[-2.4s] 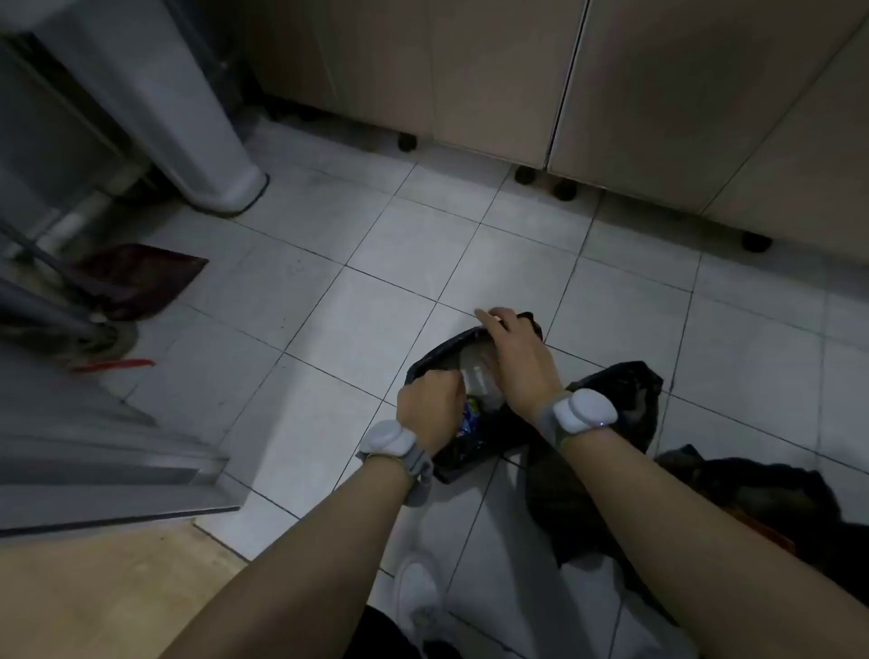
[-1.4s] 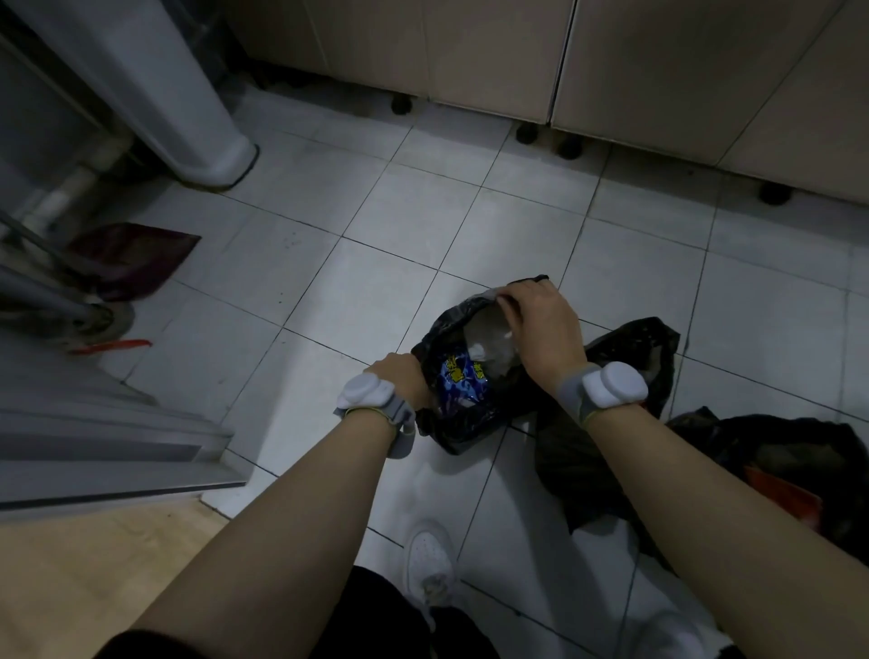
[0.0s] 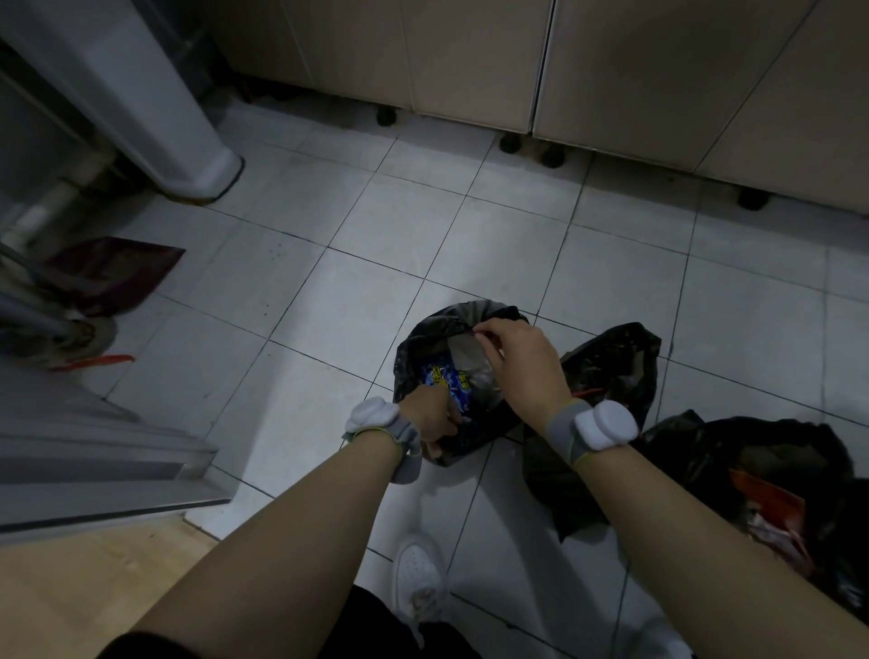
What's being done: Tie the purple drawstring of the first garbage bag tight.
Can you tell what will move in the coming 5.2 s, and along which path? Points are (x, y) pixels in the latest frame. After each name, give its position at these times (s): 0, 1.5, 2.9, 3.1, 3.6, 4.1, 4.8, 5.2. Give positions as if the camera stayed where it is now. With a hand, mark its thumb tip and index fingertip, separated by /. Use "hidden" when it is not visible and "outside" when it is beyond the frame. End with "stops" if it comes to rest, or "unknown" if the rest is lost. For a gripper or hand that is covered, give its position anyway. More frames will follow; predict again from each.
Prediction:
black garbage bag with purple drawstring: (455, 380) (480, 371) (467, 371) (467, 376) (472, 377) (473, 379) (476, 380) (485, 381)
left hand: (447, 432)/(455, 429) (476, 307)/(485, 302) (466, 304)/(474, 303) (469, 313)/(470, 304) (483, 310)/(488, 309) (481, 316)/(480, 310) (489, 346)/(486, 340) (494, 333)/(484, 335)
right hand: (483, 334)/(478, 329) (495, 304)/(490, 301) (480, 317)/(465, 312) (481, 324)/(469, 326) (485, 326)/(478, 336) (491, 320)/(480, 335) (496, 315)/(489, 323) (496, 314)/(488, 324)

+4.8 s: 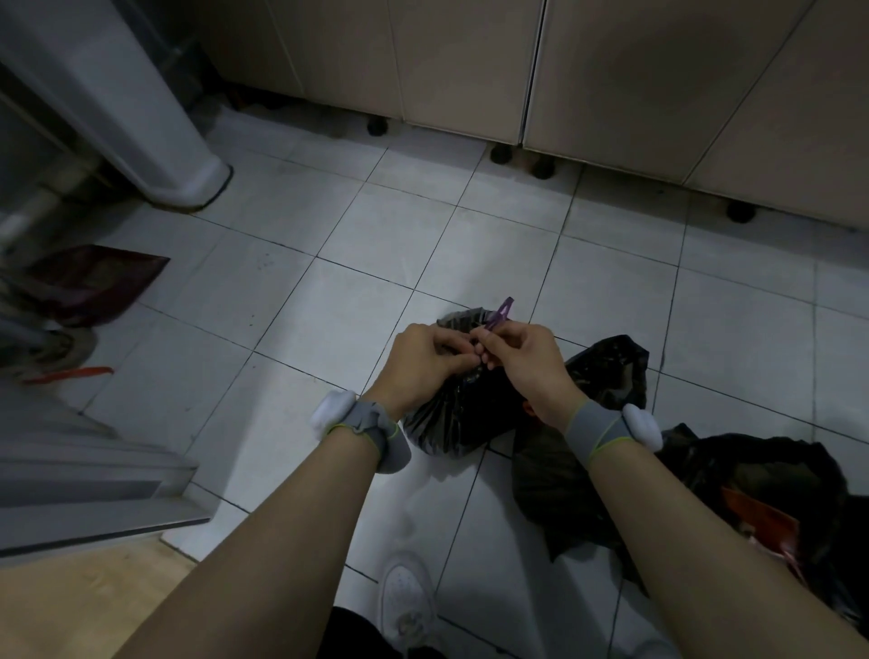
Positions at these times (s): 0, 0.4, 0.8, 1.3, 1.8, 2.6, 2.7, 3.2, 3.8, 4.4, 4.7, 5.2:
left hand: (475, 362)/(472, 356) (480, 348)/(470, 351) (475, 347)/(481, 325) (468, 358)/(464, 348) (458, 323)/(461, 339) (424, 330)/(428, 340) (417, 336)/(422, 343) (457, 371)/(450, 363) (445, 375)/(444, 375) (428, 377)/(426, 374) (417, 374)/(417, 374) (448, 367)/(434, 371)
right hand: (482, 330)/(475, 338) (482, 329)/(474, 339) (479, 332)/(471, 344) (486, 333)/(471, 337) (484, 328)/(475, 328) (520, 342)/(514, 346) (523, 344)/(516, 347) (488, 348)/(485, 347) (495, 373)/(493, 375) (513, 375)/(506, 370) (514, 376)/(506, 376) (494, 375)/(488, 366)

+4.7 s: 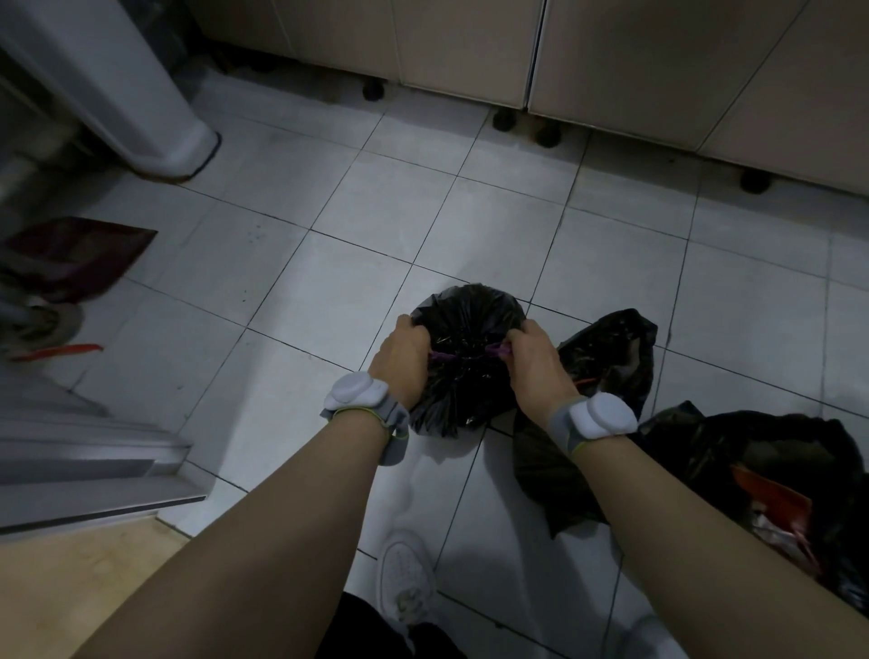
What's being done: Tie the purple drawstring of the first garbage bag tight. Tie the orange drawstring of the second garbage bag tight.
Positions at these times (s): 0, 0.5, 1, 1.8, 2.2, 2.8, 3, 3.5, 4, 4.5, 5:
black garbage bag with purple drawstring: (467, 360) (468, 363) (459, 343) stops
dark garbage bag with orange drawstring and clear plastic inside: (565, 435) (565, 435) (565, 435) (606, 437) (600, 435) (608, 437) (619, 438) (630, 449) (629, 454) (621, 453) (620, 454)
left hand: (416, 349)/(416, 350) (449, 341)/(434, 346) (543, 336)/(541, 331) (576, 388)/(573, 379) (572, 384)/(567, 381) (591, 365)/(586, 362) (607, 361)/(600, 364) (646, 380)/(636, 375) (662, 398)/(659, 381) (650, 374)/(646, 370) (649, 376)/(637, 347)
right hand: (518, 352)/(509, 352) (498, 350)/(492, 340) (559, 363)/(556, 344) (651, 405)/(631, 396) (632, 416)/(615, 397) (654, 392)/(645, 396) (661, 375)/(649, 383) (689, 364)/(679, 365) (679, 358)/(669, 351) (687, 380)/(676, 357) (657, 379)/(651, 370)

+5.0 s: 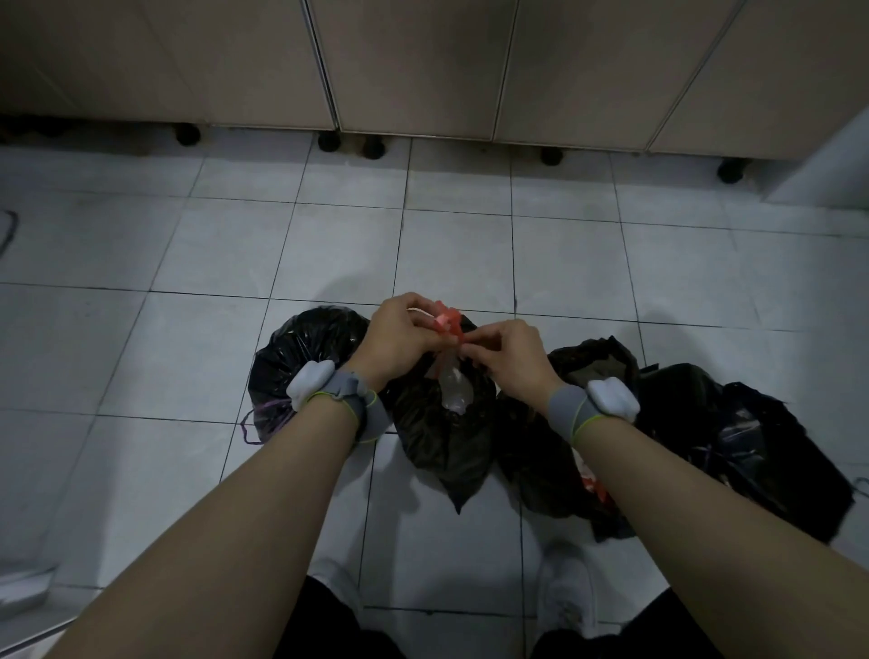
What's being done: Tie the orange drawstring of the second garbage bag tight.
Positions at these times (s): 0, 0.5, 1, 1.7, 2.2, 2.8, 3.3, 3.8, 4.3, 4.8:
left hand: (455, 347)/(442, 325) (461, 333)/(459, 317) (464, 331)/(459, 321) (438, 347)/(440, 341) (450, 338)/(444, 338) (460, 361)/(460, 361) (465, 367)/(445, 353) (455, 347)/(461, 347) (449, 334)/(449, 333) (424, 345)/(421, 348)
right hand: (465, 347)/(461, 341) (462, 342)/(457, 350) (456, 344)/(454, 360) (460, 340)/(458, 356) (462, 337)/(459, 350) (469, 334)/(461, 343) (465, 334)/(461, 344) (460, 330)/(460, 327) (460, 337)/(465, 334) (480, 348)/(489, 353)

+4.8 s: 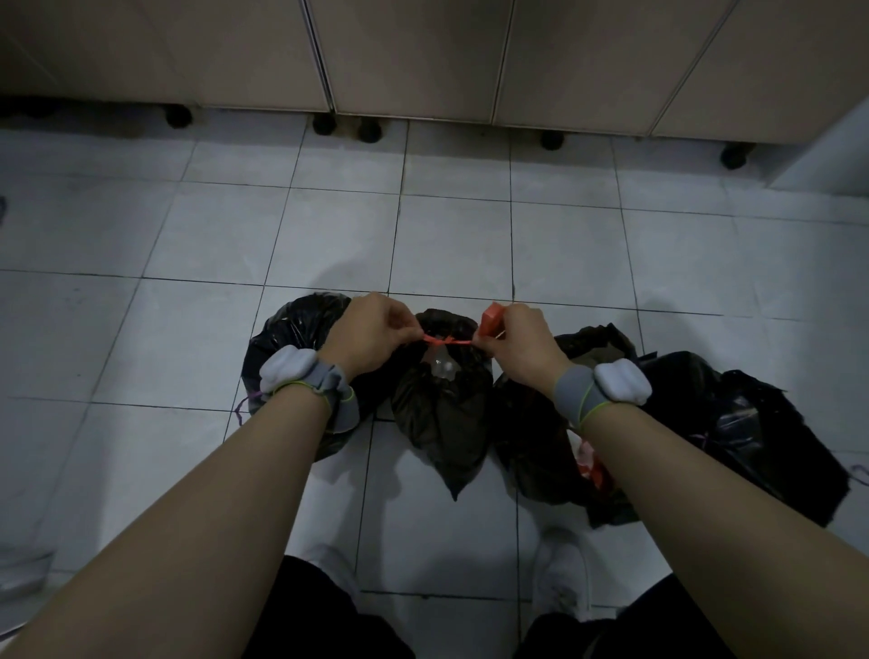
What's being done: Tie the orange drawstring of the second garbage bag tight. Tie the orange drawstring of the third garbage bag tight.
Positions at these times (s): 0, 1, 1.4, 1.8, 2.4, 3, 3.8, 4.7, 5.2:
dark garbage bag with orange drawstring and clear plastic inside: (443, 401) (442, 398) (440, 399) (439, 398) (448, 401) (482, 437) stops
dark garbage bag with orange drawstring and red wrappers inside: (562, 435) (562, 435) (562, 435) (562, 435) (562, 435) (562, 435) (576, 420) (584, 416) (583, 418)
left hand: (419, 332)/(416, 335) (395, 367)/(386, 366) (387, 374)/(371, 369) (382, 368)/(369, 371) (407, 326)/(394, 328) (570, 368)/(564, 369) (576, 372)/(570, 369) (568, 368)/(580, 372) (567, 390)/(543, 387)
right hand: (477, 335)/(486, 340) (500, 373)/(511, 363) (509, 376)/(512, 367) (499, 369)/(511, 361) (515, 344)/(526, 350) (675, 418)/(666, 417) (623, 437)/(631, 442) (677, 405)/(670, 415) (712, 395)/(718, 419)

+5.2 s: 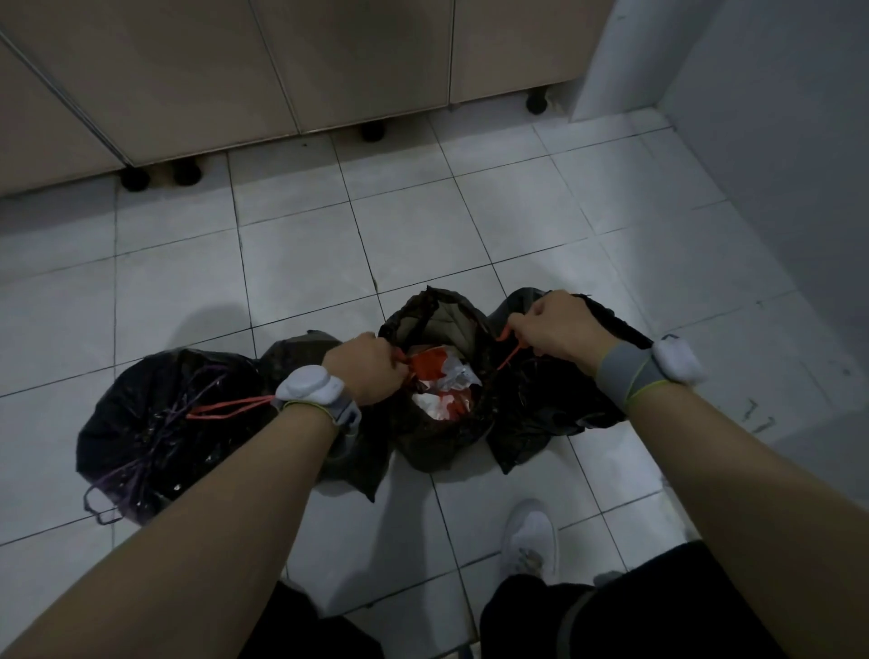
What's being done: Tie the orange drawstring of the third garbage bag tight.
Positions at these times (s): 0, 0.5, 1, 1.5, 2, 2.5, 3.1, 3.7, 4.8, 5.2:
left hand: (403, 361)/(387, 367) (382, 362)/(395, 327) (371, 365)/(378, 343) (374, 353)/(377, 349) (361, 350)/(367, 329) (340, 339)/(350, 328) (401, 331)/(392, 350) (438, 341)/(442, 295) (445, 326)/(443, 309) (436, 295)/(433, 296)
right hand: (507, 321)/(525, 339) (501, 324)/(524, 339) (501, 324)/(522, 341) (505, 316)/(521, 333) (520, 313)/(537, 329) (506, 316)/(523, 334) (468, 319)/(466, 334) (451, 315)/(445, 311) (454, 364)/(445, 347) (458, 341)/(455, 345)

